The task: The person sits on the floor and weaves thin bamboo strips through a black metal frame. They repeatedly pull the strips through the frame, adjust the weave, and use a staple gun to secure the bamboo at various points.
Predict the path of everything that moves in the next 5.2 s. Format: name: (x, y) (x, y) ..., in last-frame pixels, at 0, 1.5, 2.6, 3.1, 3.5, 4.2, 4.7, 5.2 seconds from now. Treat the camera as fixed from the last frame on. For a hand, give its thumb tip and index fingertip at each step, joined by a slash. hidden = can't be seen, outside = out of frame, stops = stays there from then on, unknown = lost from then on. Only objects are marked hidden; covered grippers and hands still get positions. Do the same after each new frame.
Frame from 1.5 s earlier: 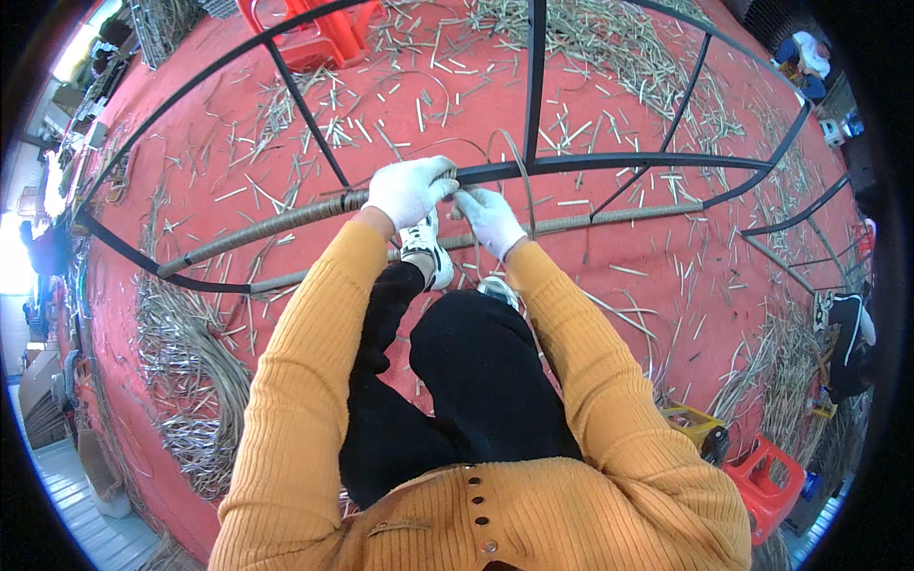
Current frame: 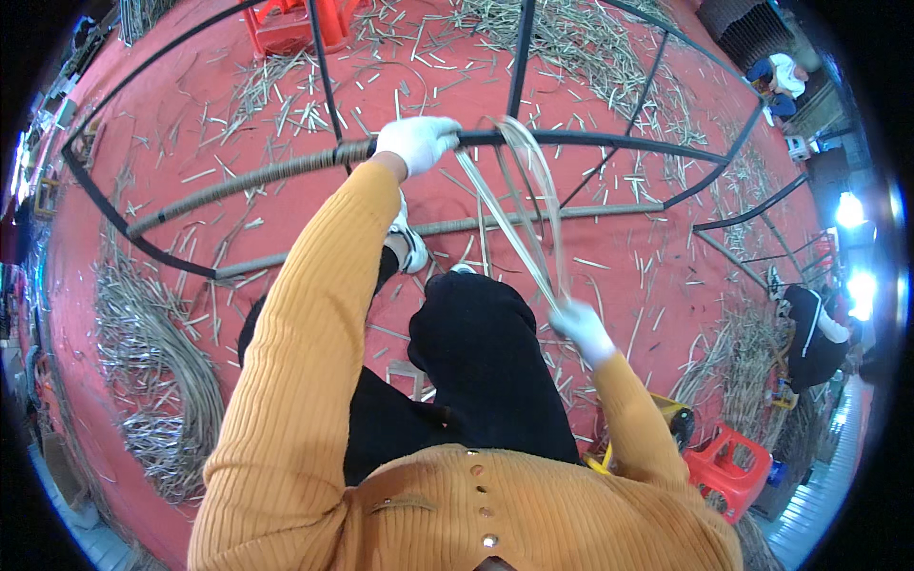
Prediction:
bunch of thin bamboo strips: (526, 243) (515, 136) (504, 162) (492, 210) (524, 163) (499, 148) (493, 193) (509, 159)
left hand: (454, 142)/(453, 135) (465, 170)/(455, 161) (467, 153)/(459, 151) (458, 160)/(460, 151) (468, 170)/(466, 160) (474, 167)/(464, 160) (466, 150)/(455, 149) (469, 157)/(457, 156)
right hand: (556, 328)/(555, 328) (484, 197)/(487, 177) (597, 312)/(606, 287) (479, 132)/(467, 149) (479, 199)/(479, 177) (471, 177)/(469, 171) (502, 238)/(491, 238) (536, 253)/(536, 238)

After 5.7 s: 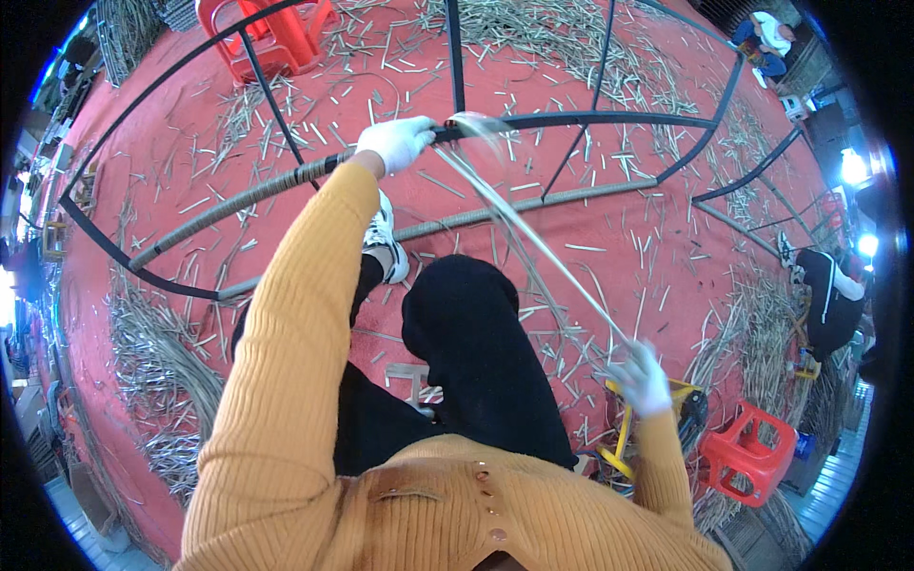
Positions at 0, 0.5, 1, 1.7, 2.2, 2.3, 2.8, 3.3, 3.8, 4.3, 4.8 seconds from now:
bunch of thin bamboo strips: (507, 214) (488, 248) (433, 220) (427, 209) (456, 166) (448, 195) (496, 215) (456, 246) (456, 230) (459, 239) (453, 228)
left hand: (430, 136)/(429, 131) (429, 147)/(423, 147) (407, 163)/(404, 162) (409, 193)/(417, 159) (421, 155)/(413, 155) (417, 142)/(412, 137) (415, 123)/(410, 120) (422, 175)/(419, 162) (424, 172)/(421, 158) (420, 174)/(420, 154) (424, 170)/(427, 157)
right hand: (635, 359)/(625, 349) (747, 439)/(754, 437) (411, 168)/(403, 164) (416, 124)/(412, 128) (428, 191)/(425, 197) (471, 243)/(470, 255) (699, 487)/(702, 493) (425, 181)/(418, 180) (432, 136)/(418, 153) (445, 185)/(435, 204) (444, 144)/(428, 162)

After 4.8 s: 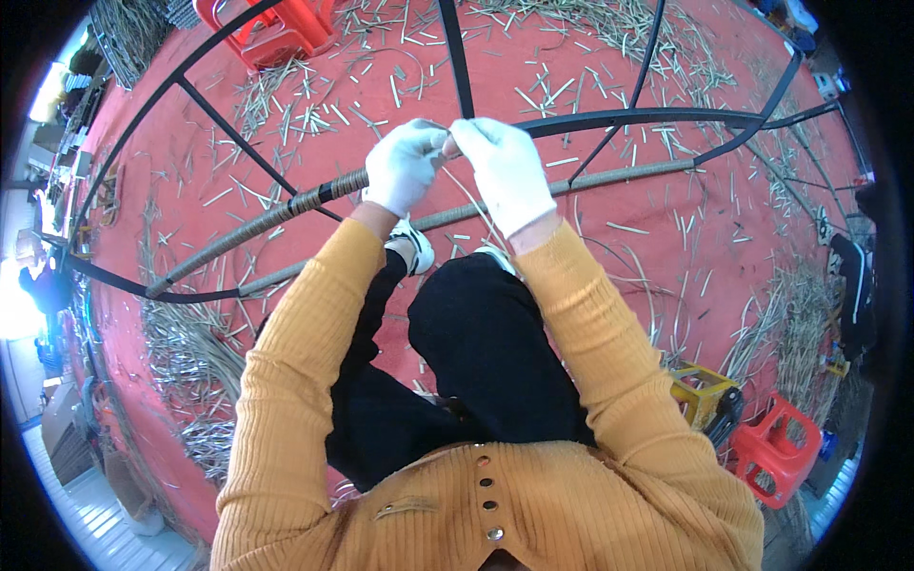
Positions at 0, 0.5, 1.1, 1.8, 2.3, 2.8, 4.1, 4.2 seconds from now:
bunch of thin bamboo strips: (486, 218) (484, 211) (552, 233) (469, 218) (479, 226) (483, 204) (510, 231) (513, 233)
left hand: (452, 154)/(455, 139) (435, 129)/(434, 135) (447, 113)/(432, 97) (446, 179)/(446, 167) (433, 159)/(434, 145) (432, 141)/(432, 136) (436, 138)/(429, 130) (435, 134)/(427, 127)
right hand: (471, 128)/(455, 147) (455, 158)/(451, 151) (665, 419)/(667, 424) (496, 210)/(497, 202) (450, 141)/(431, 160) (469, 137)/(445, 157) (631, 477)/(636, 462) (633, 483)/(638, 469)

